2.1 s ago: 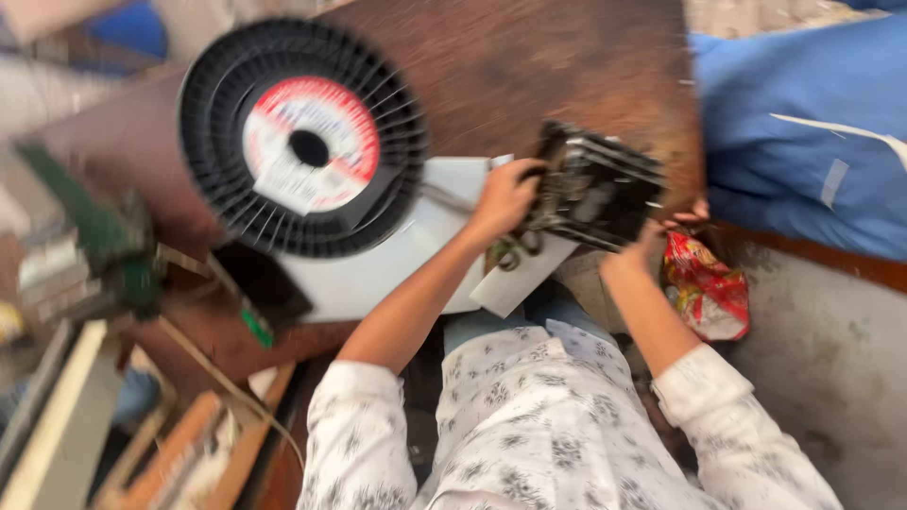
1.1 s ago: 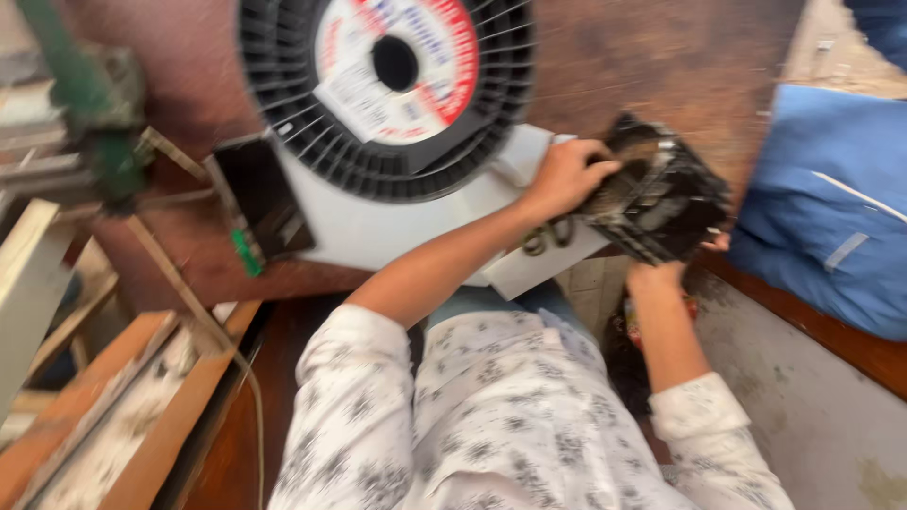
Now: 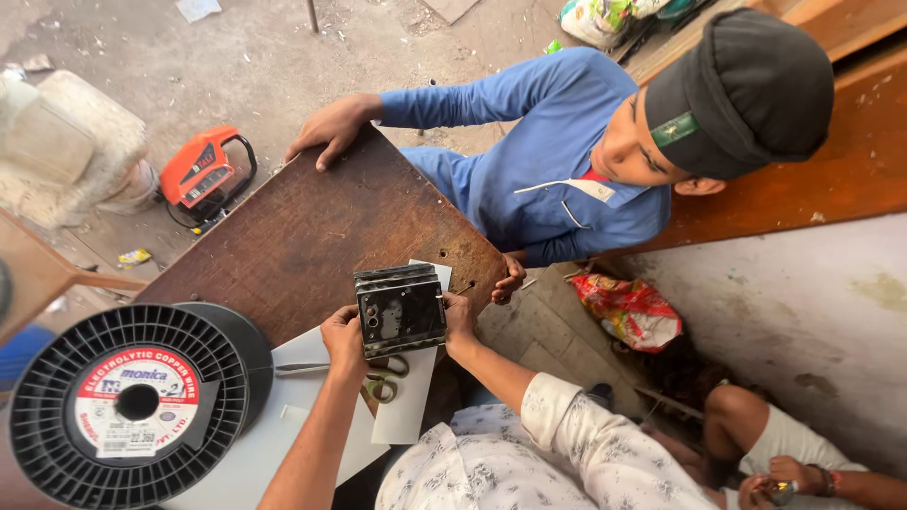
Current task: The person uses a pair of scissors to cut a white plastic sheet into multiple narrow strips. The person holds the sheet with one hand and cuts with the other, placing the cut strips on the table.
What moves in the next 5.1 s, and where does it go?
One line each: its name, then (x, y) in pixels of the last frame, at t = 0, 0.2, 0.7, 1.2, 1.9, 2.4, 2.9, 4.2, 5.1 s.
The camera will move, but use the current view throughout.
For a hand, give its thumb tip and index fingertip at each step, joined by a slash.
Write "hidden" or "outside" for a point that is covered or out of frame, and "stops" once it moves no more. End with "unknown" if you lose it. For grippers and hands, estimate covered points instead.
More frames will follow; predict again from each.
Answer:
black metal motor stator housing: (401, 309) (397, 316) (358, 320) (363, 329) (364, 313) (385, 312) stops
green-handled scissors: (357, 373) (357, 373) (357, 373) (357, 373) (357, 373) (357, 373) (357, 373) (357, 373) (432, 450)
narrow white plastic strip with folded end: (293, 412) (293, 412) (293, 412) (293, 412) (293, 412) (293, 412) (268, 394) (400, 456) (397, 442)
left hand: (368, 308)/(370, 307) (366, 313)/(366, 313) (323, 316)/(324, 311) (276, 317)/(287, 312) (292, 280)/(296, 302) (352, 455)/(353, 446) (382, 431)/(388, 420) (380, 433)/(382, 423) (380, 437)/(383, 428)
right hand: (432, 302)/(426, 303) (423, 306)/(419, 302) (392, 304)/(389, 305) (392, 317)/(384, 313) (399, 349)/(394, 341) (366, 429)/(360, 424) (281, 406)/(249, 379) (381, 443)/(375, 425) (461, 476)/(427, 427)

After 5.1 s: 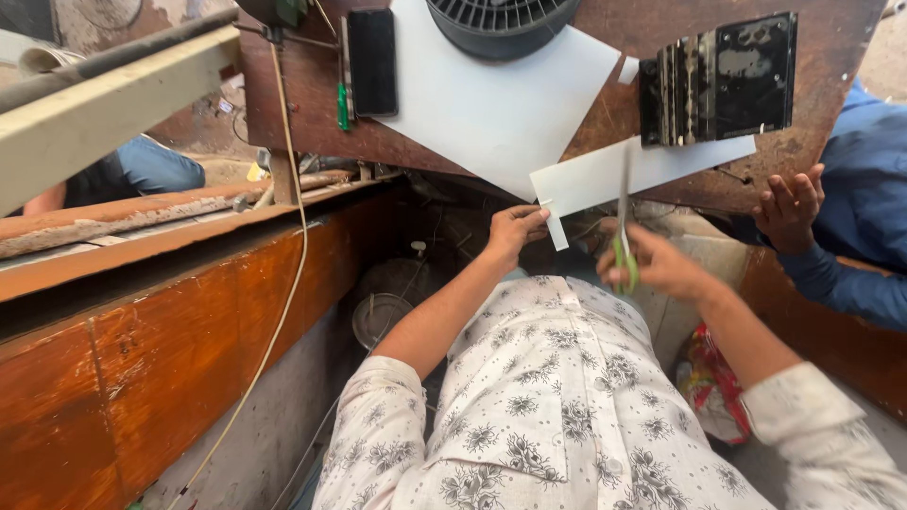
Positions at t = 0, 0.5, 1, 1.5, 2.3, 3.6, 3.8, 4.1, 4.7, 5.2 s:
green-handled scissors: (622, 234) (586, 269) (573, 261) (574, 263) (573, 261) (574, 240) (572, 233) (576, 232) (593, 194) (643, 142)
long white plastic sheet: (642, 163) (644, 165) (648, 165) (651, 165) (649, 165) (652, 163) (654, 164) (652, 167) (662, 155) (662, 155)
narrow white plastic strip with folded end: (554, 227) (551, 227) (552, 227) (551, 228) (542, 206) (545, 203) (544, 205) (546, 205) (561, 217) (604, 165)
narrow white plastic strip: hidden hidden hidden hidden hidden hidden hidden hidden (562, 203) (583, 141)
left hand: (544, 212)/(546, 211) (541, 214)/(542, 214) (540, 213)/(539, 213) (538, 214)/(537, 214) (526, 191)/(527, 189) (530, 190)/(528, 187) (529, 194)/(529, 192) (531, 192)/(530, 191) (543, 202)/(541, 204) (581, 146)/(576, 138)
right hand: (611, 279)/(605, 230) (574, 297)/(571, 266) (558, 288)/(558, 252) (555, 290)/(554, 253) (555, 293)/(559, 252) (554, 267)/(545, 239) (550, 247)/(544, 241) (552, 253)/(545, 239) (563, 223)/(568, 183) (594, 164)/(618, 134)

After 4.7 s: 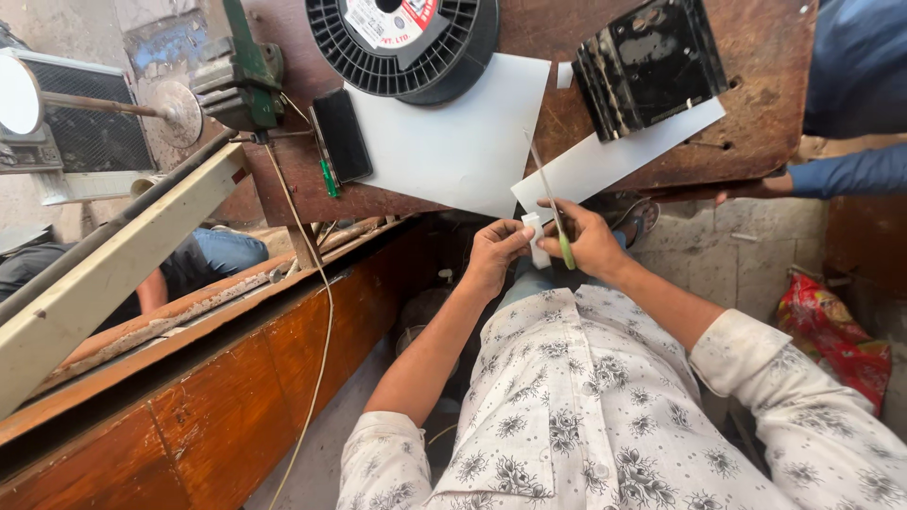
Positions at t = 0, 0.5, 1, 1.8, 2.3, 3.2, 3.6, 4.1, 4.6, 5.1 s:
green-handled scissors: (556, 217) (589, 156) (598, 149) (582, 198) (593, 224) (579, 276) (577, 277) (576, 276) (582, 278) (570, 260)
long white plastic sheet: (618, 154) (618, 154) (618, 154) (618, 154) (616, 172) (616, 172) (615, 172) (614, 170) (618, 171) (625, 172)
narrow white plastic strip with folded end: (537, 242) (561, 185) (560, 176) (566, 229) (558, 245) (555, 249) (554, 250) (553, 251) (543, 229) (541, 229)
narrow white plastic strip: (531, 231) (532, 172) (520, 166) (484, 131) stops
left hand: (524, 229)/(526, 230) (543, 170)/(540, 163) (517, 135)/(515, 130) (545, 224)/(550, 220) (540, 229)/(544, 225) (538, 234)/(540, 233) (536, 235)/(539, 234) (536, 237)/(538, 235) (523, 215)/(526, 213) (525, 215)/(527, 211)
right hand: (542, 247)/(542, 207) (557, 185)/(574, 151) (561, 174)/(582, 141) (566, 227)/(571, 192) (572, 259)/(587, 218) (571, 302)/(570, 269) (569, 303)/(569, 270) (568, 306)/(567, 270) (573, 307)/(570, 270) (561, 283)/(561, 259)

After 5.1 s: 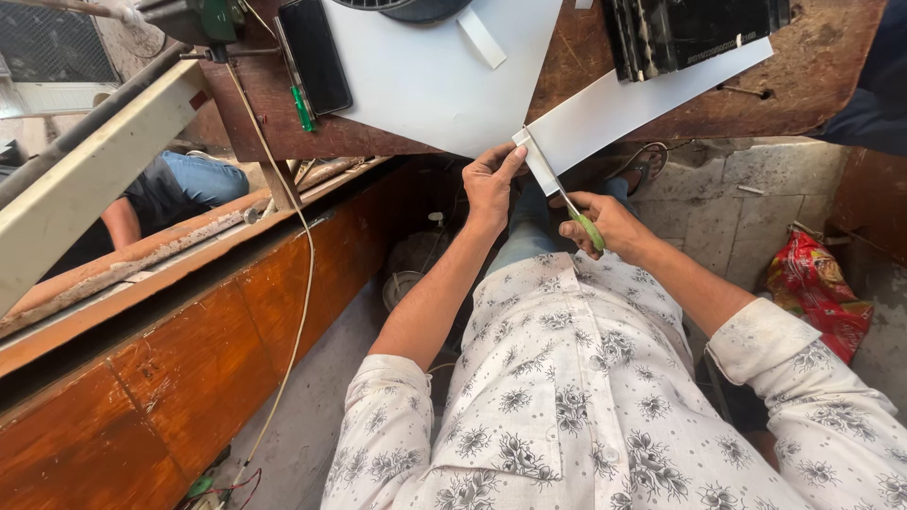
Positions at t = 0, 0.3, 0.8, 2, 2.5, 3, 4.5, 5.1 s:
green-handled scissors: (568, 203) (568, 206) (560, 192) (587, 121) (610, 123) (587, 133) (576, 210) (579, 211)
narrow white plastic strip with folded end: (539, 164) (536, 163) (533, 164) (550, 153) (575, 159) (561, 172) (546, 175) (536, 156)
narrow white plastic strip: hidden hidden hidden (517, 118) (465, 39) stops
left hand: (521, 148)/(523, 143) (520, 146)/(521, 141) (516, 150)/(518, 146) (510, 122)/(512, 122) (540, 159)/(538, 163) (544, 161)/(547, 155) (531, 162)/(533, 157) (520, 140)/(522, 135)
right hand: (556, 229)/(557, 200) (555, 237)/(553, 204) (547, 210)/(542, 199) (554, 147)/(570, 111) (578, 156)/(594, 118) (560, 166)/(577, 129) (566, 239)/(562, 206) (569, 245)/(567, 210)

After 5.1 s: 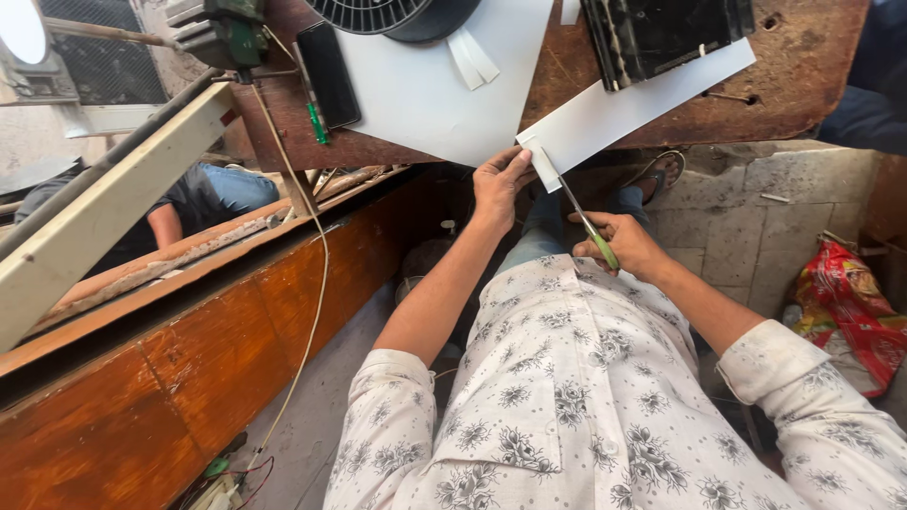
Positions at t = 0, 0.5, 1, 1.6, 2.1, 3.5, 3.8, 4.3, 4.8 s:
green-handled scissors: (584, 220) (581, 214) (573, 203) (567, 185) (558, 168) (614, 127) (601, 124) (644, 236) (606, 227)
narrow white plastic strip with folded end: (543, 166) (541, 161) (540, 158) (537, 157) (540, 165) (588, 166) (582, 166) (577, 179) (564, 185)
narrow white plastic strip: hidden hidden hidden hidden (536, 157) (451, 69) stops
left hand: (526, 151)/(529, 146) (524, 148)/(527, 141) (522, 147)/(524, 142) (523, 147)/(526, 142) (525, 153)/(529, 150) (568, 150)/(575, 148) (566, 151)/(573, 147) (560, 159)/(562, 156) (548, 166)/(551, 164)
right hand: (572, 252)/(574, 219) (569, 241)/(566, 213) (562, 231)/(558, 206) (556, 213)/(551, 192) (547, 202)/(544, 180) (588, 157)/(605, 119) (578, 160)/(593, 122) (624, 271)/(633, 230) (595, 259)/(592, 231)

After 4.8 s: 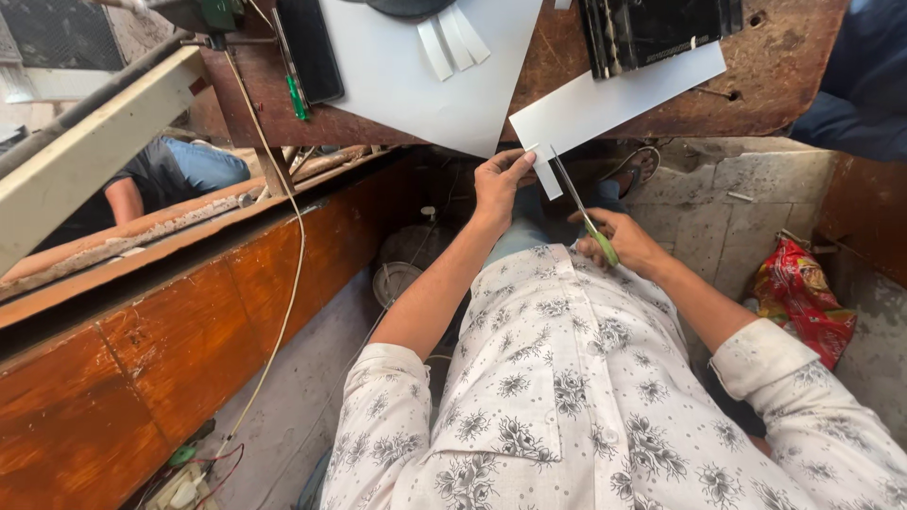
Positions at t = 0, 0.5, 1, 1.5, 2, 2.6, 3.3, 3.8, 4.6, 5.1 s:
green-handled scissors: (585, 217) (576, 208) (571, 208) (571, 208) (575, 211) (563, 186) (556, 169) (555, 159) (603, 88) (625, 97)
long white plastic sheet: (618, 98) (619, 95) (622, 94) (619, 93) (621, 94) (621, 92) (625, 89) (627, 86) (641, 86) (641, 86)
narrow white plastic strip with folded end: (546, 173) (545, 170) (547, 171) (545, 172) (536, 146) (532, 140) (530, 141) (530, 138) (555, 142) (593, 150)
narrow white plastic strip: hidden hidden hidden hidden hidden hidden hidden (529, 131) (437, 33) (471, 29)
left hand: (530, 153)/(533, 152) (530, 153)/(532, 151) (532, 152)/(534, 151) (531, 152)/(533, 152) (515, 126)/(518, 122) (514, 123)/(515, 118) (512, 125)/(513, 121) (512, 122)/(515, 119) (465, 34)/(462, 36) (570, 132)/(572, 129)
right hand: (575, 248)/(572, 221) (563, 236)/(562, 209) (559, 232)/(556, 206) (560, 236)/(559, 203) (561, 239)/(560, 206) (552, 205)/(546, 191) (547, 187)/(540, 183) (542, 182)/(537, 169) (566, 130)/(580, 93) (602, 140)/(612, 97)

